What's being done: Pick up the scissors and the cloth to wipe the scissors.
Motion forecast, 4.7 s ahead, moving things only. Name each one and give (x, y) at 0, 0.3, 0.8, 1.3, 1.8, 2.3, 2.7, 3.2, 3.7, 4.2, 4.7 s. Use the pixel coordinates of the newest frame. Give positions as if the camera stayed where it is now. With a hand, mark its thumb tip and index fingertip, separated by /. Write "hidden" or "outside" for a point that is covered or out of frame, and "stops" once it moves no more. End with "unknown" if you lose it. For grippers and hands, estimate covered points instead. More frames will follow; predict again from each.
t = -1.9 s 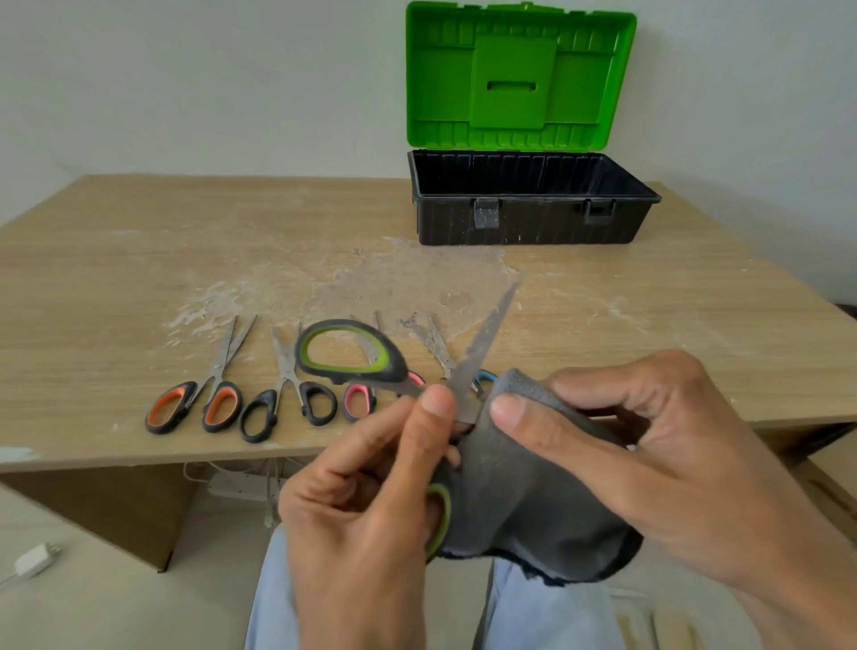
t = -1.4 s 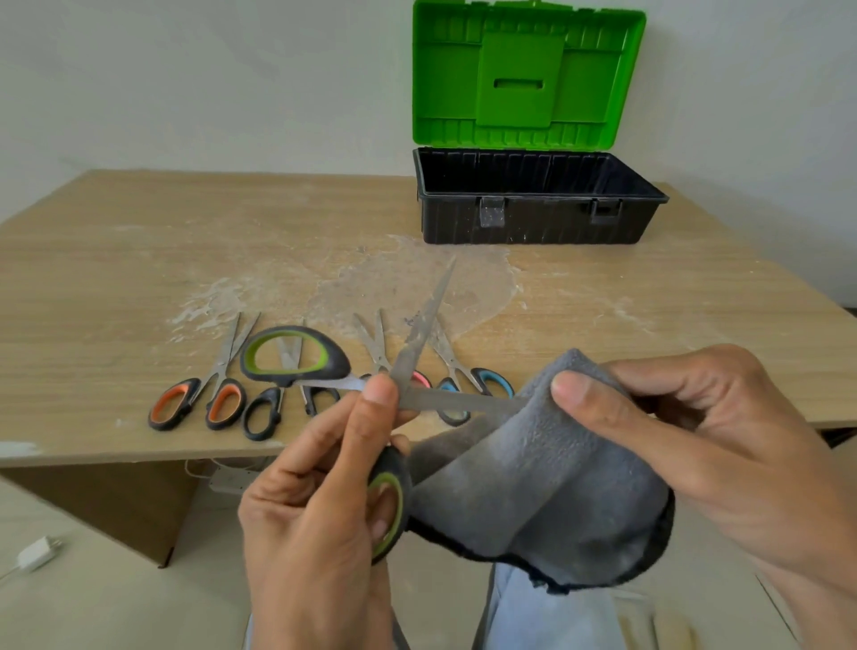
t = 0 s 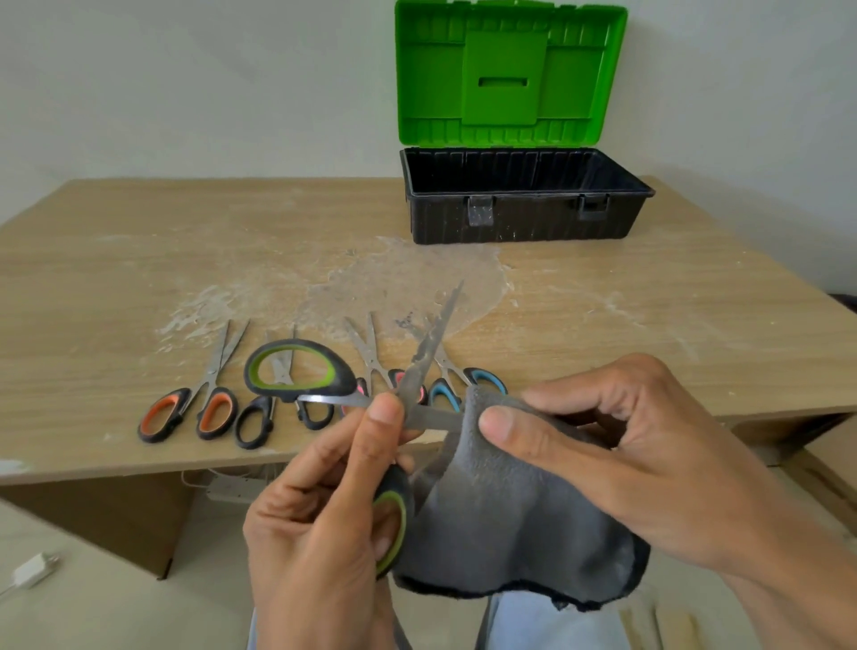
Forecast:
green and grey handled scissors: (404, 405) (398, 405) (409, 406) (393, 405) (412, 405) (411, 404) (378, 397) (369, 399) (423, 412) (455, 406) (446, 421)
grey cloth with black trim: (520, 503) (536, 504) (532, 498) (539, 516) (535, 508) (526, 502) (546, 511) (575, 447) (603, 438) (550, 469) (557, 503)
left hand: (391, 407)/(397, 396) (385, 407)/(393, 396) (400, 403)/(405, 395) (379, 397)/(395, 404) (399, 401)/(411, 398) (392, 395)/(406, 394) (363, 390)/(382, 392) (361, 401)/(359, 382) (442, 425)/(449, 410) (489, 451)/(485, 422) (468, 472)/(467, 437)
right hand: (489, 418)/(567, 490) (521, 419)/(614, 485) (507, 422)/(529, 475) (520, 419)/(512, 443) (495, 416)/(492, 425) (482, 417)/(486, 446) (556, 409)/(539, 431) (643, 365)/(575, 354) (634, 352)/(583, 348) (525, 384)/(490, 418) (489, 405)/(468, 424)

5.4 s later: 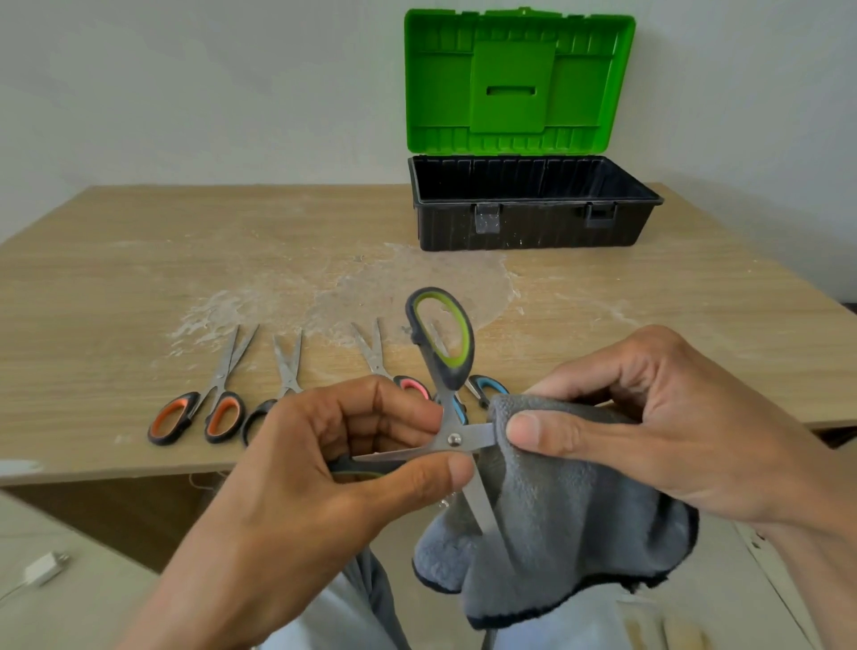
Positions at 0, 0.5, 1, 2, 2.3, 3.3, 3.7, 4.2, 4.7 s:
green and grey handled scissors: (453, 437) (452, 452) (435, 449) (440, 442) (442, 428) (441, 448) (443, 438) (458, 442) (457, 444)
grey cloth with black trim: (562, 509) (544, 525) (559, 528) (574, 485) (556, 498) (574, 485) (547, 517) (540, 516) (544, 525)
left hand: (489, 493)/(465, 441) (481, 509)/(464, 448) (471, 505)/(446, 458) (465, 473)/(442, 456) (471, 467)/(447, 450) (473, 483)/(454, 465) (472, 481)/(446, 465) (492, 495)/(468, 467) (490, 496)/(466, 471)
right hand: (514, 419)/(492, 423) (499, 438)/(469, 432) (497, 414)/(476, 424) (536, 378)/(517, 418) (525, 387)/(474, 413) (568, 409)/(575, 458) (529, 443)/(490, 428) (517, 428)/(479, 436) (542, 438)/(504, 456)

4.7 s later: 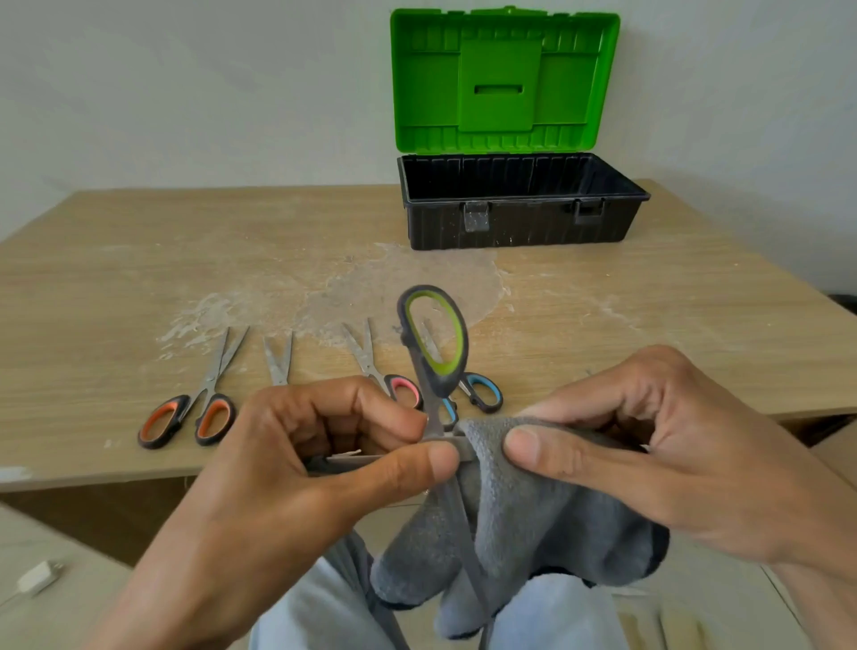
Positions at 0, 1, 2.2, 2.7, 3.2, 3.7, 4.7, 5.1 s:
green and grey handled scissors: (438, 438) (419, 439) (401, 437) (423, 439) (438, 449) (442, 453) (423, 444) (405, 429)
grey cloth with black trim: (525, 516) (570, 520) (569, 516) (546, 514) (532, 526) (526, 534) (548, 526) (548, 512)
left hand: (471, 489)/(447, 465) (451, 477)/(427, 465) (435, 489)/(396, 465) (456, 481)/(431, 472) (471, 493)/(446, 473) (478, 478)/(443, 472) (463, 475)/(421, 465) (433, 476)/(405, 462)
right hand: (522, 430)/(487, 450) (554, 432)/(520, 431) (573, 398)/(550, 426) (543, 403)/(515, 423) (518, 421)/(509, 451) (502, 432)/(496, 456) (539, 426)/(525, 449) (581, 405)/(544, 421)

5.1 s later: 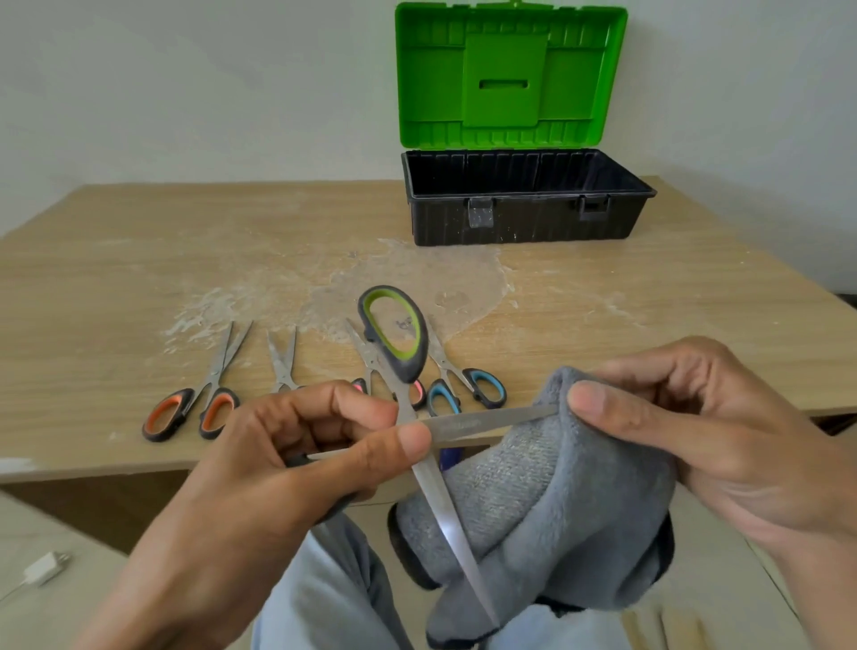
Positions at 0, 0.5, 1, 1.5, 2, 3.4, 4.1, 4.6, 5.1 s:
green and grey handled scissors: (410, 422) (434, 439) (463, 457) (365, 397) (370, 330) (403, 369) (406, 419) (407, 427) (384, 420)
grey cloth with black trim: (552, 507) (523, 495) (512, 515) (570, 501) (528, 491) (528, 483) (531, 464) stops
left hand: (438, 469)/(409, 456) (469, 468)/(436, 462) (497, 494)/(474, 471) (394, 423)/(362, 419) (376, 334)/(360, 336) (375, 402)/(389, 382) (396, 412)/(409, 397) (405, 439)/(421, 428) (396, 451)/(400, 436)
right hand: (586, 400)/(549, 416) (527, 414)/(516, 452) (514, 444)/(501, 473) (608, 387)/(564, 402) (534, 392)/(495, 411) (538, 404)/(513, 407) (525, 394)/(508, 392) (535, 392)/(510, 375) (577, 389)/(530, 363)

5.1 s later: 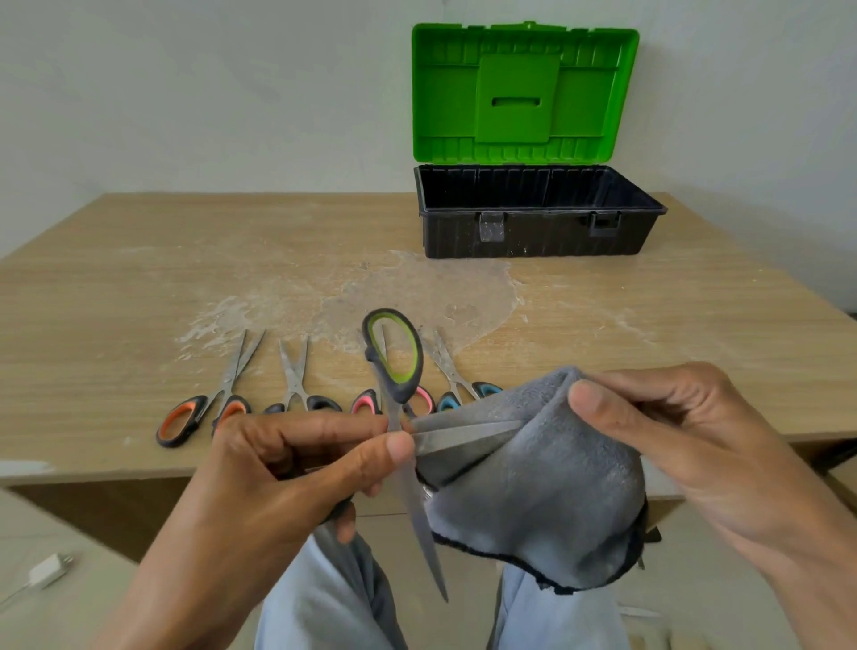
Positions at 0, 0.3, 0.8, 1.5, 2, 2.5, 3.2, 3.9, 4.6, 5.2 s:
green and grey handled scissors: (399, 434) (439, 437) (442, 456) (441, 477) (434, 479) (441, 480) (443, 488) (432, 467) (468, 435) (410, 423)
grey cloth with black trim: (538, 480) (521, 482) (530, 526) (541, 544) (541, 552) (523, 549) (548, 573) (526, 537) (529, 509) (604, 490)
left hand: (411, 466)/(414, 451) (456, 470)/(462, 457) (455, 484)/(461, 459) (452, 497)/(453, 473) (445, 492)/(451, 469) (448, 501)/(449, 487) (449, 519)/(455, 505) (451, 490)/(447, 480) (485, 456)/(478, 456) (443, 473)/(404, 445)
right hand: (591, 408)/(544, 381) (524, 431)/(478, 416) (503, 434)/(467, 421) (511, 446)/(495, 466) (514, 462)/(491, 476) (502, 457)/(476, 472) (519, 503)/(517, 543) (504, 473)/(565, 532) (497, 425)/(501, 451) (646, 426)/(594, 448)

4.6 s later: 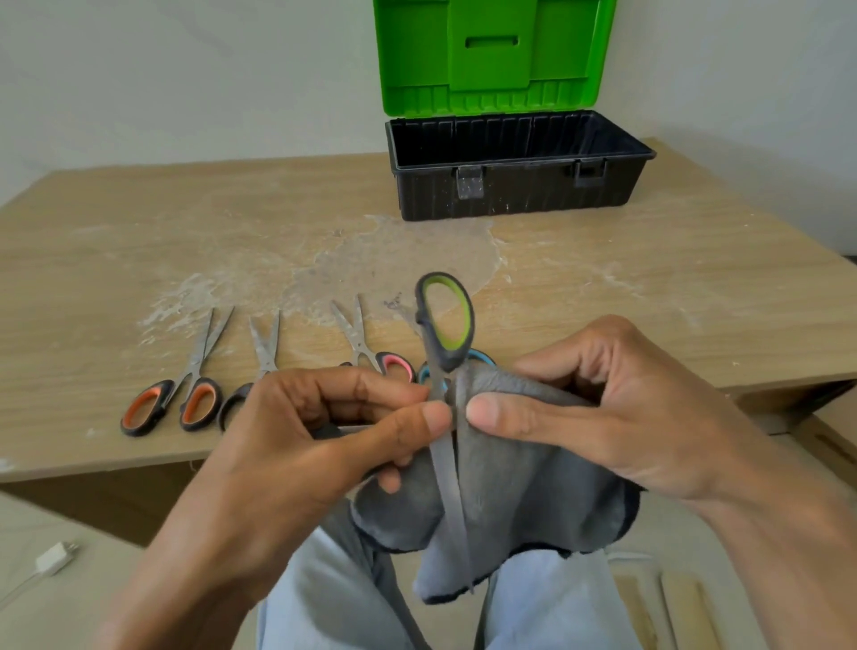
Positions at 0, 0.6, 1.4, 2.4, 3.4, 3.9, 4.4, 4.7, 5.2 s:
green and grey handled scissors: (438, 405) (365, 397) (453, 427) (309, 307) (382, 317) (427, 363) (421, 362) (395, 351) (368, 334)
grey cloth with black trim: (506, 480) (586, 455) (521, 505) (549, 473) (535, 452) (518, 497) (520, 499) (510, 496) (518, 509)
left hand: (456, 427)/(451, 427) (395, 453)/(366, 421) (483, 468)/(476, 461) (317, 314)/(326, 318) (385, 322)/(392, 313) (438, 370)/(419, 348) (434, 371)/(420, 348) (405, 358)/(396, 336) (363, 334)/(371, 322)
right hand: (469, 393)/(475, 419) (630, 383)/(576, 410) (509, 425)/(537, 470) (573, 378)/(532, 413) (535, 364)/(490, 390) (479, 391)/(511, 453) (483, 411)/(527, 477) (479, 409)/(534, 481) (509, 421)/(530, 467)

